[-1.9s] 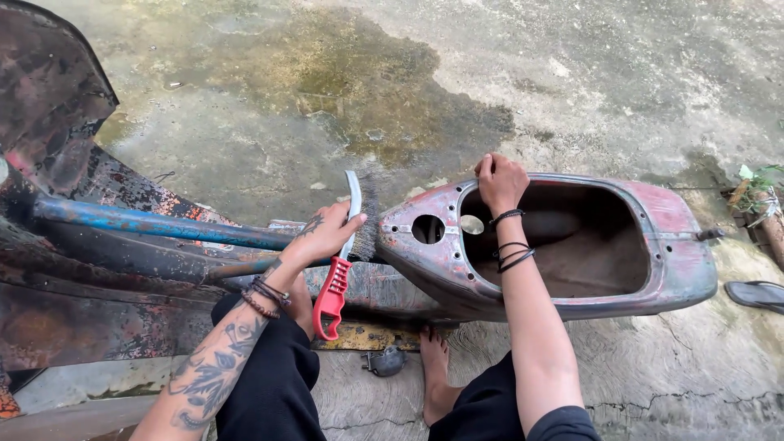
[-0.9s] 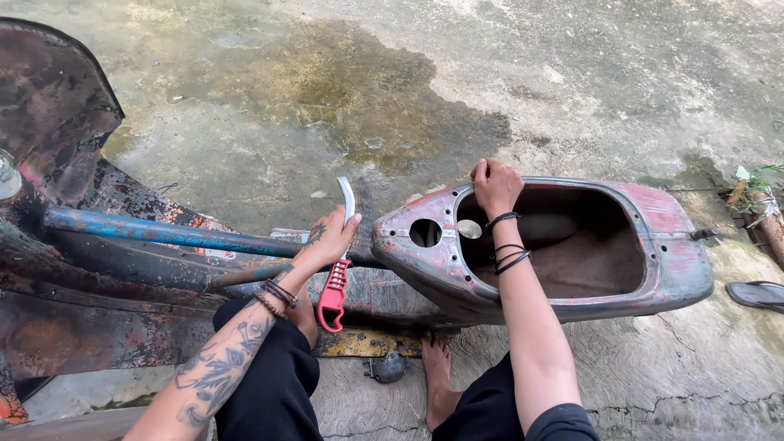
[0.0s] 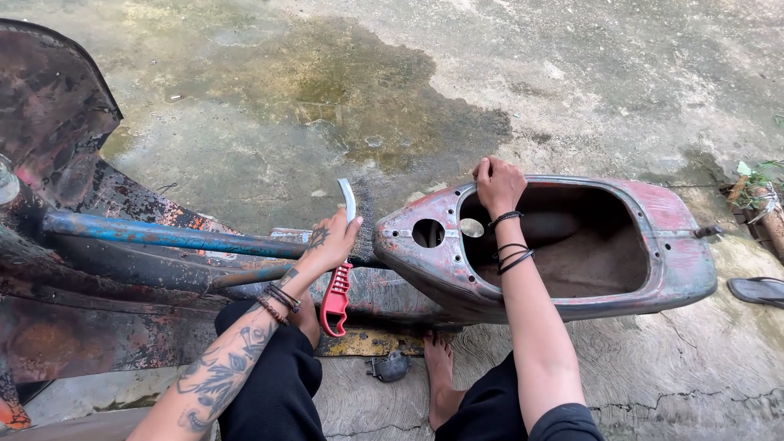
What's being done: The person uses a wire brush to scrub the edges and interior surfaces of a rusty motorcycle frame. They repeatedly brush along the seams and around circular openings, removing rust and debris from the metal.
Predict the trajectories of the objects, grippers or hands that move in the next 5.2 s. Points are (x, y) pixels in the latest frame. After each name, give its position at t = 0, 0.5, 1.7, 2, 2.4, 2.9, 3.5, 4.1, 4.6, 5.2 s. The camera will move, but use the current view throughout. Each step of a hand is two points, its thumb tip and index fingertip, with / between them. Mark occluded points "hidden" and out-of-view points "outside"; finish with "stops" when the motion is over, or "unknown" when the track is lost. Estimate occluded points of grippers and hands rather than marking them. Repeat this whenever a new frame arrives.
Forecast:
wire brush with red handle: (343, 255) (344, 257) (414, 186) (458, 229) (458, 280) (451, 275) (503, 211) (488, 188) (493, 192) (501, 209)
left hand: (362, 217)/(351, 226) (362, 220)/(347, 211) (423, 154)/(398, 121) (448, 171)/(429, 164) (456, 201)/(451, 198) (438, 200)/(441, 202) (429, 185)/(424, 183) (421, 202)/(415, 191) (423, 206)/(419, 195) (428, 222)/(426, 211)
right hand: (485, 159)/(478, 177) (485, 159)/(478, 177) (414, 256)/(433, 196) (474, 281)/(465, 268) (447, 338)/(462, 314) (436, 345)/(460, 302) (568, 211)/(570, 207) (551, 168)/(540, 165) (516, 183)/(509, 177) (515, 196)/(505, 201)

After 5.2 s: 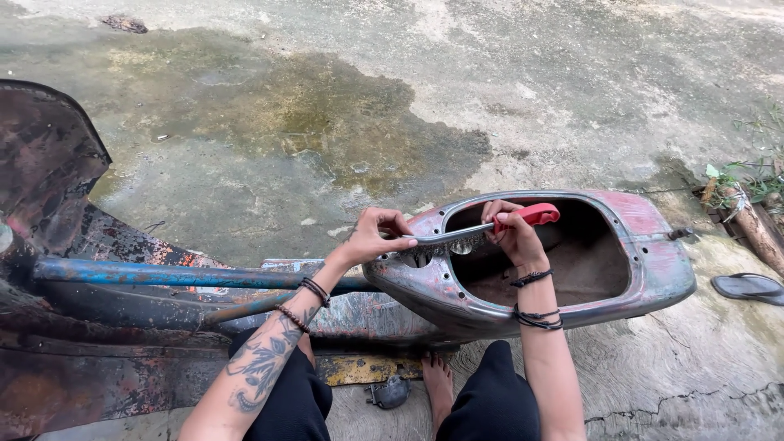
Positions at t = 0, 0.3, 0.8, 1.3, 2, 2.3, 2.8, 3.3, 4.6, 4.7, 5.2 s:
wire brush with red handle: (484, 228) (481, 230) (485, 235) (484, 232) (449, 306) (459, 299) (462, 265) (464, 274) (462, 275) (470, 266) (471, 267)
left hand: (415, 246)/(413, 235) (415, 248)/(412, 236) (410, 258)/(412, 247) (411, 246)/(414, 236) (422, 232)/(432, 227) (429, 225)/(435, 221) (414, 221)/(417, 203) (396, 229)/(407, 223) stops
right hand: (496, 215)/(487, 220) (494, 216)/(486, 224) (499, 218)/(490, 225) (508, 223)/(484, 222) (455, 364)/(466, 339) (473, 338)/(465, 299) (451, 267)/(458, 266) (450, 271)/(459, 272) (447, 269)/(455, 266) (453, 264)/(460, 262) (452, 264)/(460, 263)

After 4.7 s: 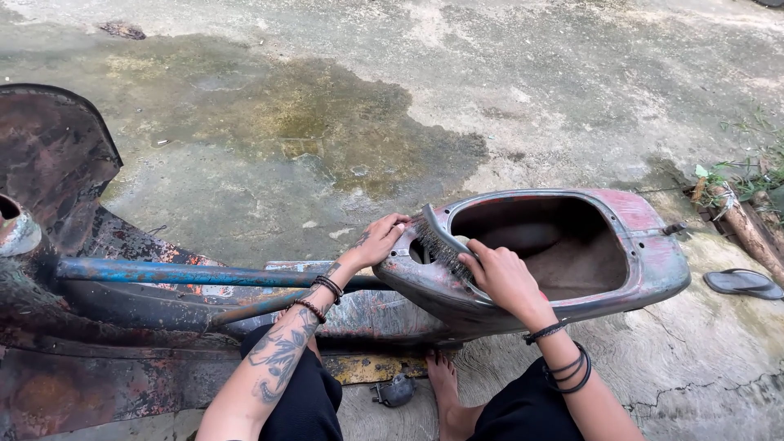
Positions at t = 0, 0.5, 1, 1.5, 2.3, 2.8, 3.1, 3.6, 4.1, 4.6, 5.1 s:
wire brush with red handle: (478, 260) (478, 260) (484, 260) (482, 259) (481, 265) (480, 269) (472, 277) (472, 280) (459, 271) (464, 272) (466, 283)
right hand: (461, 258)/(468, 256) (461, 257)/(467, 256) (466, 256)/(472, 256) (466, 255)/(471, 256) (468, 261)/(470, 257) (464, 264)/(470, 258) (466, 274)/(473, 270) (468, 269)/(467, 237) (459, 262)/(454, 230) (462, 261)/(458, 229) (464, 267)/(460, 238)

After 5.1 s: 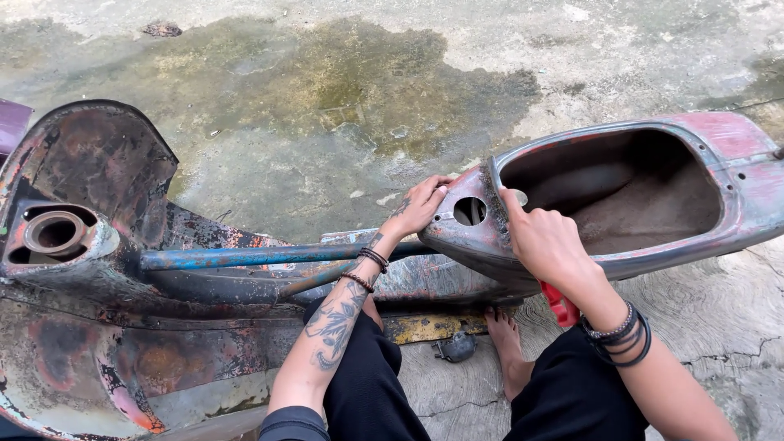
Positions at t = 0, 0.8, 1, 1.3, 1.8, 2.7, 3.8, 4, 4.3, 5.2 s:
wire brush with red handle: (517, 240) (519, 241) (516, 228) (512, 225) (459, 218) (400, 261) (404, 255) (405, 259) stops
left hand: (445, 186)/(455, 181) (446, 186)/(456, 181) (446, 186)/(456, 180) (446, 180)/(442, 182) (451, 196)/(423, 181) (401, 238)/(383, 220) (405, 240)/(389, 218) (407, 245)/(392, 222) stops
right hand: (514, 223)/(507, 193) (516, 226)/(510, 197) (510, 218)/(506, 185) (502, 223)/(509, 182) (458, 238)/(471, 215) (474, 230)/(473, 216) (462, 237)/(458, 220) stops

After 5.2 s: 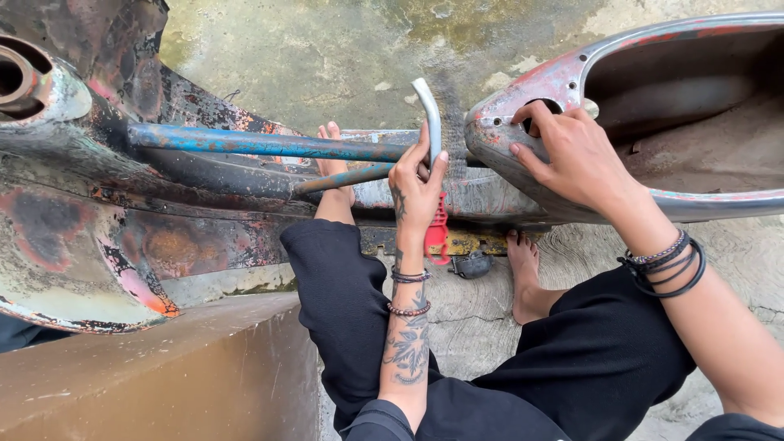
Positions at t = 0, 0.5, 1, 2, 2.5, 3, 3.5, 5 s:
wire brush with red handle: (435, 172) (432, 182) (433, 185) (437, 163) (437, 159) (434, 155) (440, 171) (434, 154)
left hand: (442, 155)/(426, 127) (440, 164)/(428, 135) (439, 167)/(426, 139) (442, 150)/(418, 127) (437, 143)/(410, 120) (437, 140)/(414, 117) (442, 155)/(420, 133) (436, 138)/(412, 116)

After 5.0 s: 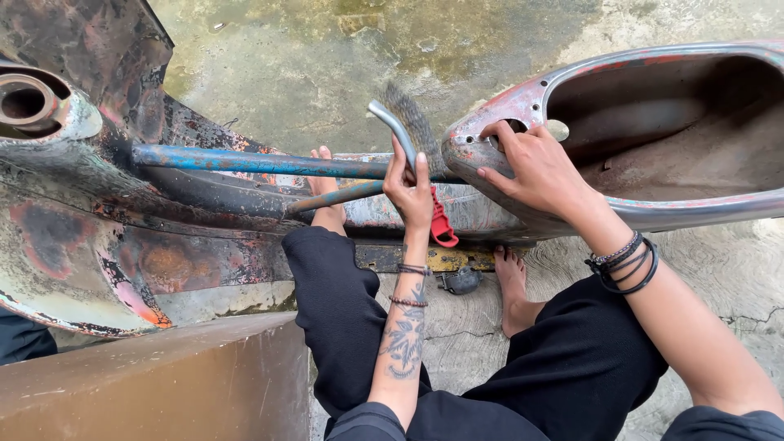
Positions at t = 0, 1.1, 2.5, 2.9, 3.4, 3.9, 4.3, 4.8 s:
wire brush with red handle: (416, 170) (419, 160) (419, 157) (419, 154) (419, 167) (426, 149) (421, 175) (417, 188)
left hand: (418, 156)/(395, 136) (422, 145)/(400, 122) (424, 143)/(410, 112) (422, 140)/(405, 111) (426, 153)/(413, 123) (430, 134)/(416, 101) (430, 161)/(418, 128) (427, 167)/(416, 140)

